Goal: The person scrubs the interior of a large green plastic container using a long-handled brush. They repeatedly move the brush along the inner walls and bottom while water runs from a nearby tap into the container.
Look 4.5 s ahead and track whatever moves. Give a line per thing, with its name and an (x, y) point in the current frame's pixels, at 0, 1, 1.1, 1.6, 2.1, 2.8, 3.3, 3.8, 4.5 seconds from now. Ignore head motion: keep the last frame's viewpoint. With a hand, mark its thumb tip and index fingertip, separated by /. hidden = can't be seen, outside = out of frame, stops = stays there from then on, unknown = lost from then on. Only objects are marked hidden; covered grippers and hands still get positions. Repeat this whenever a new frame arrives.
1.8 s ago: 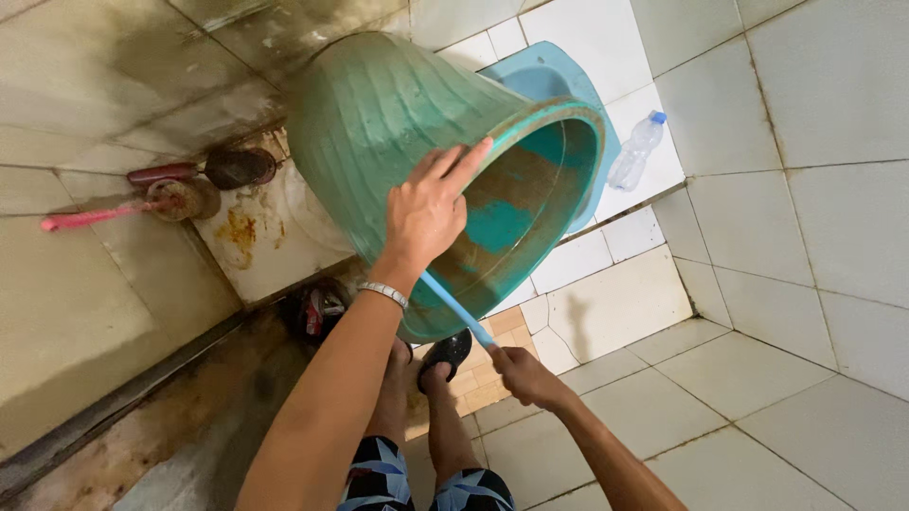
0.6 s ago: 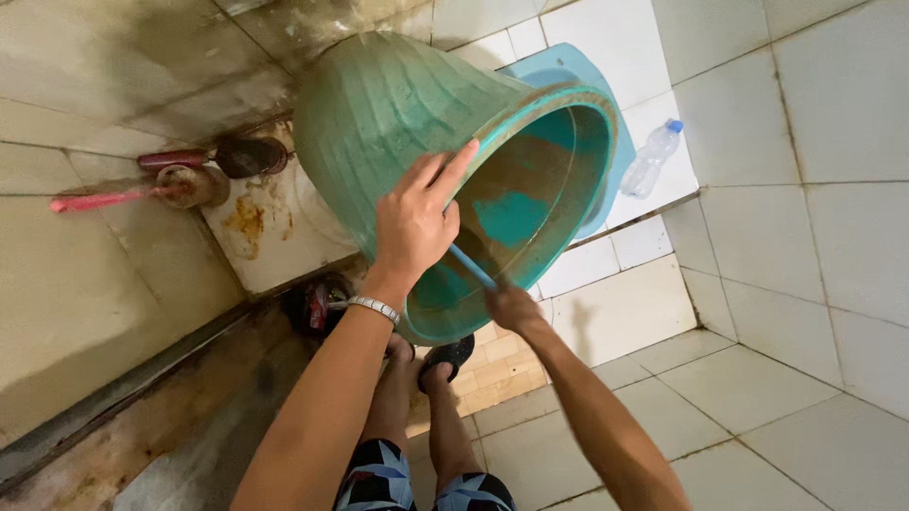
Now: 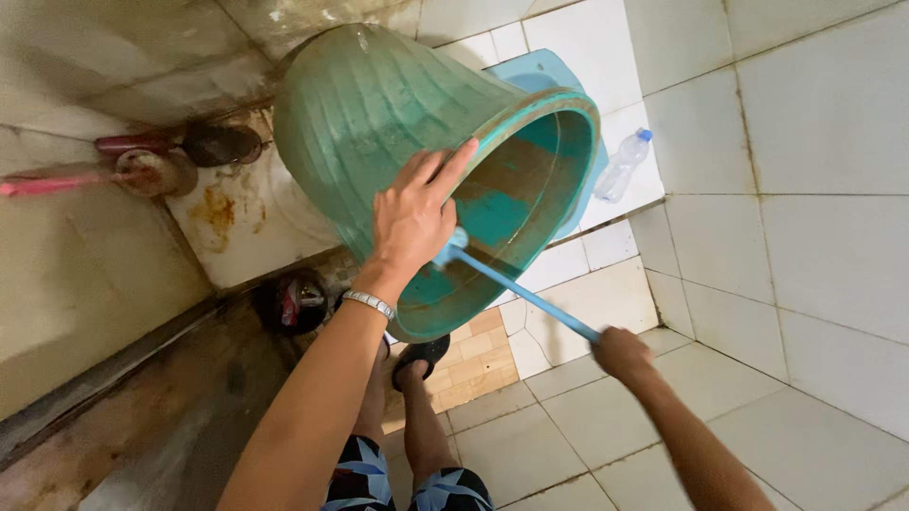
long-handled blue scrub brush: (523, 292) (519, 327) (486, 310) (407, 277) (516, 332) (451, 269) (521, 290) (443, 237) (507, 256)
large green plastic container: (435, 170) (426, 169) (430, 169) (453, 173) (464, 173) (488, 175) (470, 172) (470, 173) (448, 169)
left hand: (441, 195)/(472, 138) (439, 195)/(469, 138) (441, 196)/(468, 137) (434, 201)/(464, 144) (446, 198)/(479, 141) (456, 192)/(492, 140) (449, 194)/(484, 139) stops
right hand: (594, 341)/(604, 349) (589, 394)/(605, 399) (556, 374)/(570, 379) (438, 338)/(451, 355) (588, 404)/(598, 409) (493, 309)/(507, 332) (568, 339)/(584, 355) (472, 271)/(474, 269) (544, 308)/(555, 316)

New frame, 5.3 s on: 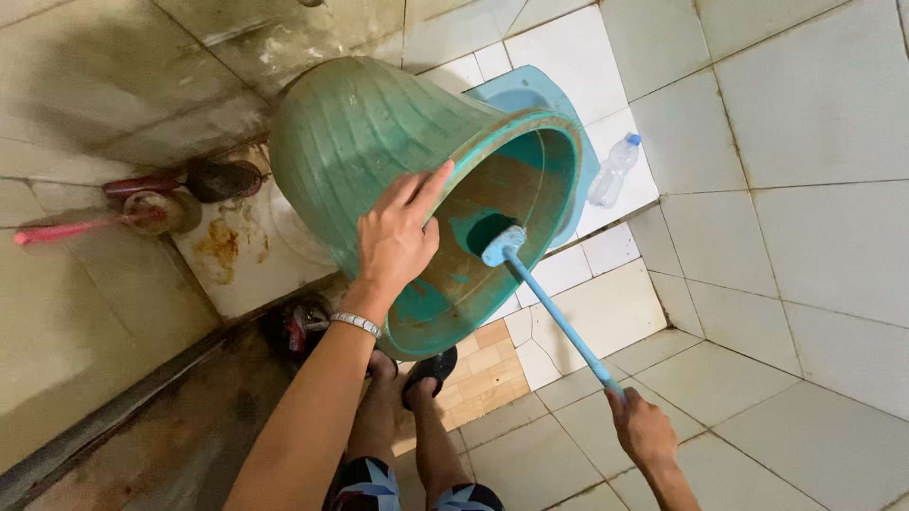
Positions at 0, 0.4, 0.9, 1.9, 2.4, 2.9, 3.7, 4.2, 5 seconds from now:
long-handled blue scrub brush: (555, 312) (472, 237) (515, 273) (494, 246) (545, 306) (448, 221) (563, 323) (453, 220) (581, 335)
large green plastic container: (425, 193) (435, 195) (446, 198) (451, 197) (432, 194) (449, 199) (430, 193) (440, 191) (437, 191)
right hand: (608, 390)/(622, 401) (512, 282)/(527, 294) (559, 328)/(568, 330) (541, 294)/(539, 290) (600, 387)/(602, 373) (476, 249)/(480, 248) (625, 408)/(628, 395) (486, 253)/(492, 252) (649, 424)/(653, 413)

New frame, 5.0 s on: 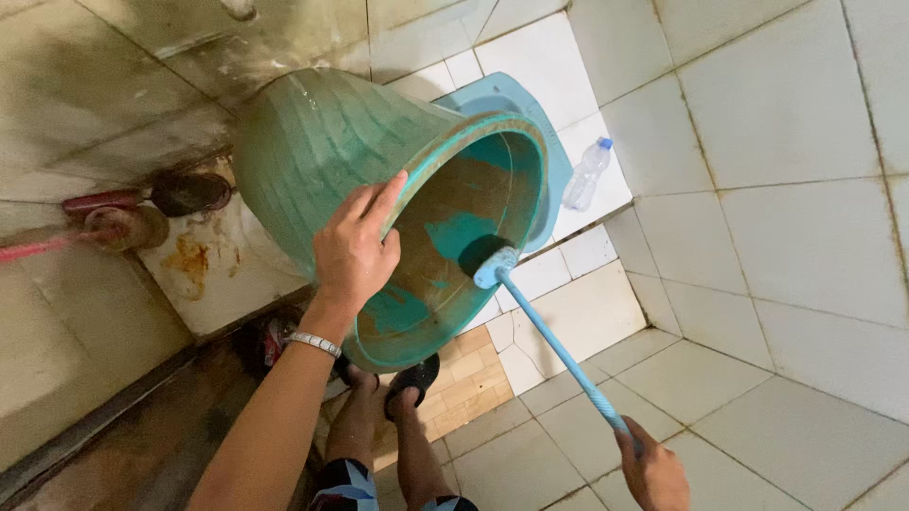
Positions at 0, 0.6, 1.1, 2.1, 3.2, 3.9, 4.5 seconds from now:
long-handled blue scrub brush: (552, 342) (417, 224) (518, 294) (428, 220) (467, 250) (487, 278) (478, 265)
large green plastic container: (389, 206) (398, 203) (402, 206) (420, 209) (402, 214) (396, 216) (385, 216)
left hand: (388, 228)/(401, 170) (388, 224)/(400, 168) (390, 224)/(404, 170) (409, 216)/(426, 160) (393, 228)/(406, 171) (387, 230)/(402, 173) (386, 231)/(399, 172)
right hand: (620, 430)/(625, 418) (449, 244)/(458, 246) (574, 352)/(578, 343) (460, 250)/(469, 253) (514, 293)/(519, 291) (539, 330)/(544, 327) (525, 315)/(531, 313)

